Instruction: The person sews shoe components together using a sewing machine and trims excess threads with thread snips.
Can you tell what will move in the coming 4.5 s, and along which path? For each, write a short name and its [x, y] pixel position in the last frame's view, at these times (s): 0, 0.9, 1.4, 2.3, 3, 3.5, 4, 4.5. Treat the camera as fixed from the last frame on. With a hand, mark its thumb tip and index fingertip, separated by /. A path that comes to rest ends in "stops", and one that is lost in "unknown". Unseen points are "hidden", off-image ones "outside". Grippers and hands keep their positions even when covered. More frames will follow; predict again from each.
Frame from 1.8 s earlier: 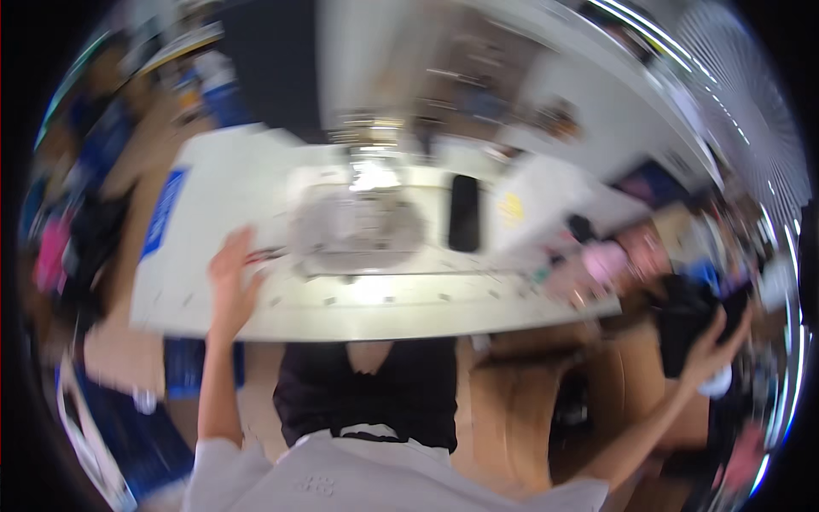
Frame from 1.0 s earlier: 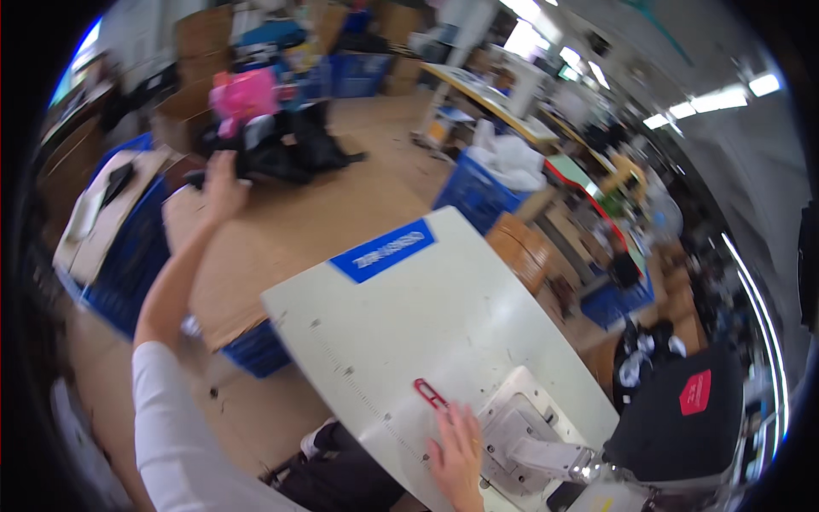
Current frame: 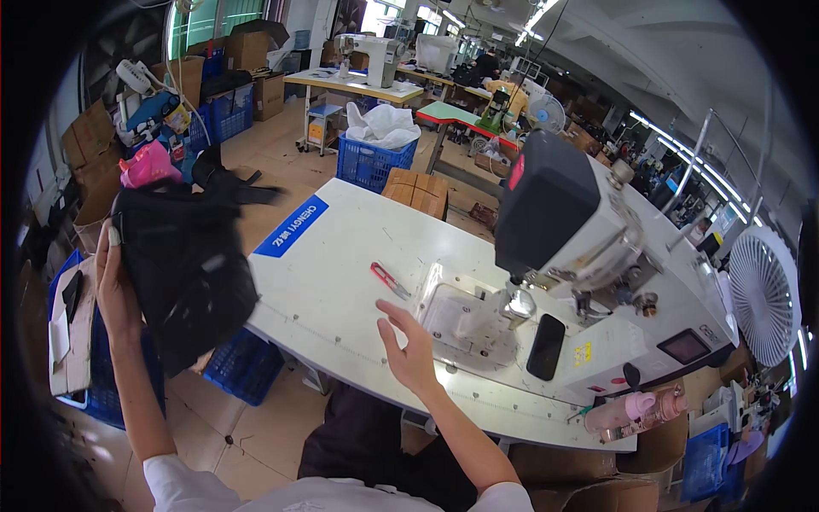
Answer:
black shoe upper with white lining: [187, 269] [431, 387] [463, 343] [480, 342] [475, 348] [474, 344] [481, 345] [479, 355]
left hand: [114, 243]/[120, 218] [495, 307]/[482, 326] [470, 314]/[474, 276] [486, 307]/[473, 299] [481, 305]/[478, 290] [474, 293]/[472, 276] [466, 298]/[465, 282] [470, 297]/[472, 286]
right hand: [380, 324]/[384, 303] [430, 370]/[443, 339] [488, 342]/[472, 341] [491, 334]/[490, 334] [487, 342]/[488, 337] [493, 342]/[496, 345] [504, 333]/[503, 336] [504, 344]/[501, 349]

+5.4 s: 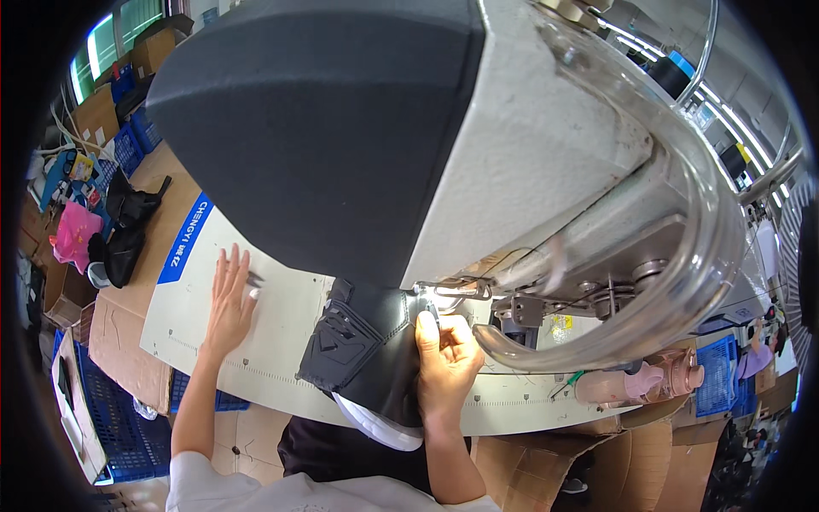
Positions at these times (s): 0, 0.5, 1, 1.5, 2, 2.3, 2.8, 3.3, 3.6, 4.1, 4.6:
black shoe upper with white lining: [366, 358] [362, 346] [358, 343] [358, 345] [369, 348] [382, 353] [395, 349] [382, 352] [372, 350] [358, 342] [348, 339]
red thread snips: [246, 276] [226, 275] stops
left hand: [252, 298]/[247, 262] [339, 358]/[314, 289] [326, 324]/[317, 270] [322, 314]/[325, 266] [332, 331]/[325, 282] [345, 348]/[336, 312] [381, 368]/[370, 342] [355, 328]/[354, 306] [341, 302]/[351, 275] [345, 272]/[351, 249] [358, 286]/[371, 262]
right hand: [424, 316]/[423, 327] [415, 332]/[415, 329] [409, 336]/[429, 325] [410, 329]/[432, 317] [419, 332]/[440, 314] [426, 331]/[444, 314] [451, 325]/[456, 315] [432, 329]/[448, 314] [419, 329]/[439, 313] [406, 337]/[435, 315] [401, 332]/[429, 308]

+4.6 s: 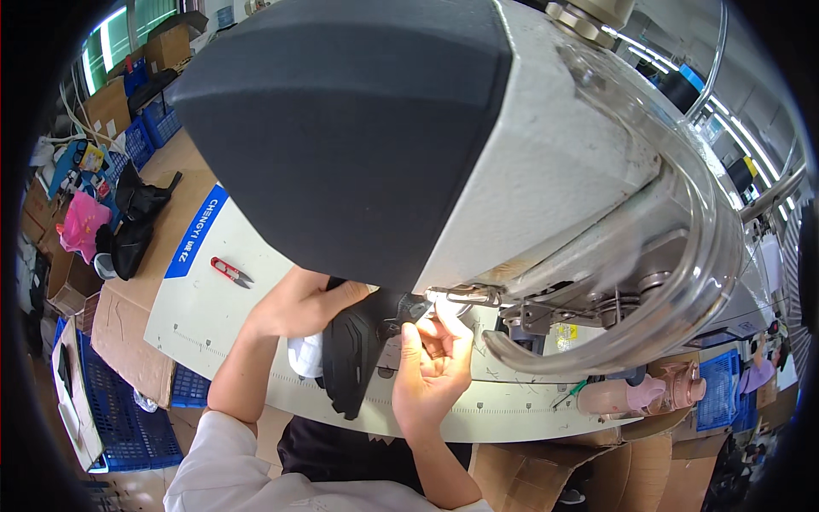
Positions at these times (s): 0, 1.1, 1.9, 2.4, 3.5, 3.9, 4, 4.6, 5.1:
black shoe upper with white lining: [354, 342] [369, 347] [385, 374] [394, 373] [389, 378] [400, 382] [398, 380] [396, 369] [390, 357]
left hand: [367, 289]/[381, 266] [367, 288]/[376, 261] [401, 329]/[383, 304] [402, 311]/[383, 275] [421, 325]/[395, 280] [407, 328]/[396, 276] [402, 329]/[391, 273] [401, 310]/[393, 295] [397, 301]/[396, 291]
right hand: [408, 336]/[436, 313] [424, 351]/[451, 336] [414, 347]/[420, 347] [420, 348]/[424, 346] [424, 355]/[378, 367] [441, 363]/[391, 393] [441, 362]/[390, 392] [438, 353]/[384, 377] [437, 338]/[376, 365]

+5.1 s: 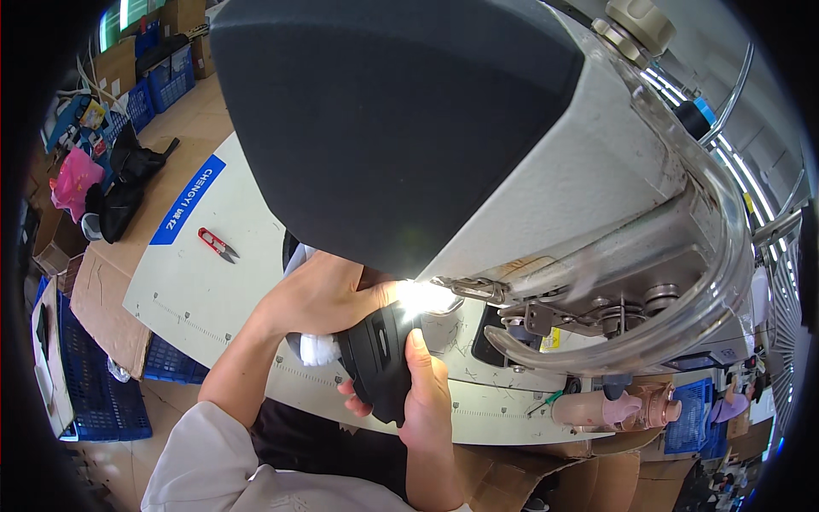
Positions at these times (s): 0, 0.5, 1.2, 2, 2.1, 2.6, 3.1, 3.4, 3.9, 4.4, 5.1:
black shoe upper with white lining: [375, 346] [384, 340] [373, 338] [294, 281] [261, 301] [283, 363] [347, 347] [351, 329] [335, 319] [341, 337] [341, 338]
left hand: [388, 289]/[388, 280] [381, 289]/[390, 277] [373, 278]/[367, 277] [245, 292]/[267, 261] [200, 268]/[215, 229] [193, 363]/[240, 309] [370, 267]/[366, 246] [359, 173]/[358, 164] [241, 293]/[244, 253] [407, 310]/[369, 306] [404, 296]/[367, 322]
right hand: [424, 331]/[359, 353] [434, 325]/[373, 344] [425, 317]/[363, 335] [322, 340]/[365, 294] [287, 341]/[323, 305] [299, 380]/[322, 380] [406, 334]/[415, 333] [407, 320]/[419, 320] [392, 338]/[399, 338] [385, 327]/[391, 339] [394, 329]/[400, 320]

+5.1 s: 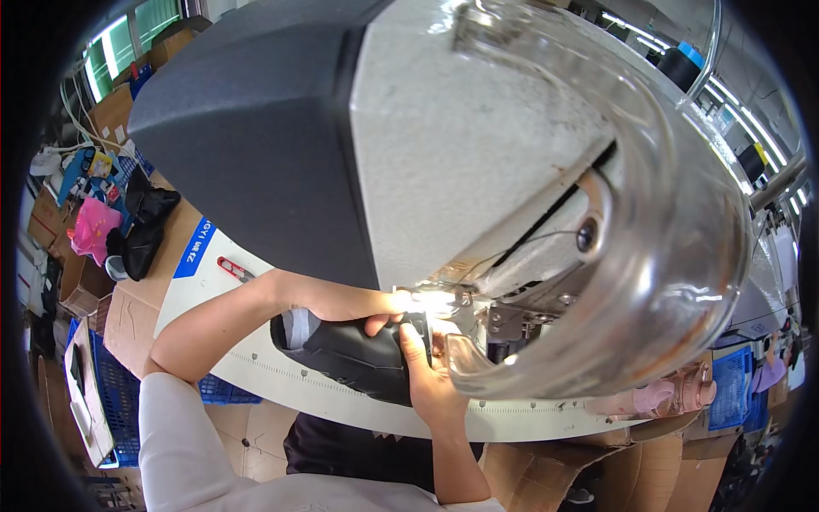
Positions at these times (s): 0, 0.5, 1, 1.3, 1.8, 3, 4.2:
black shoe upper with white lining: [354, 348] [354, 348] [350, 331] [352, 329] [367, 325] [373, 345] [395, 342]
left hand: [411, 302]/[379, 331] [414, 308]/[387, 323] [400, 261]/[384, 268] [390, 241]/[380, 243] [342, 332]/[344, 333] [401, 296]/[379, 291] [367, 328]/[377, 297]
right hand: [406, 335]/[412, 325] [413, 332]/[416, 324] [408, 326]/[414, 320] [412, 327]/[417, 326] [399, 363]/[421, 368] [400, 362]/[434, 327] [438, 338]/[455, 318]

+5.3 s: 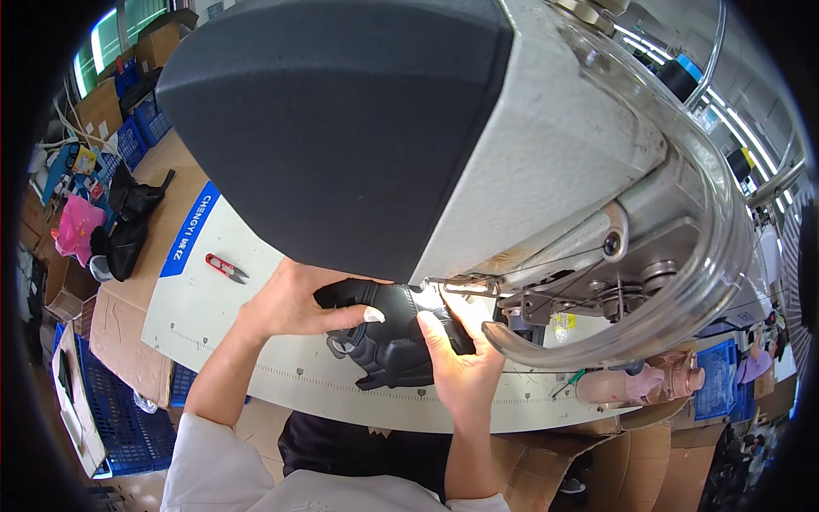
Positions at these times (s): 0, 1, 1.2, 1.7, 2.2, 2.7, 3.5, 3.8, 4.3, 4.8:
black shoe upper with white lining: [394, 330] [399, 332] [387, 330] [377, 323] [377, 324] [376, 325] [390, 323] [384, 313] [388, 320] [391, 321]
left hand: [361, 311]/[380, 276] [366, 346]/[408, 320] [369, 341]/[408, 315] [368, 324]/[398, 293] [398, 371]/[413, 325] [404, 363]/[424, 320] [371, 316]/[397, 291] [373, 301]/[393, 284] stops
right hand: [425, 325]/[442, 303] [452, 294]/[450, 281] [439, 295]/[447, 286] [453, 291]/[462, 286] [439, 301]/[443, 292] [448, 297]/[450, 294] [455, 305]/[452, 293] [443, 299]/[457, 299] [435, 307]/[439, 301] [445, 303]/[447, 301]

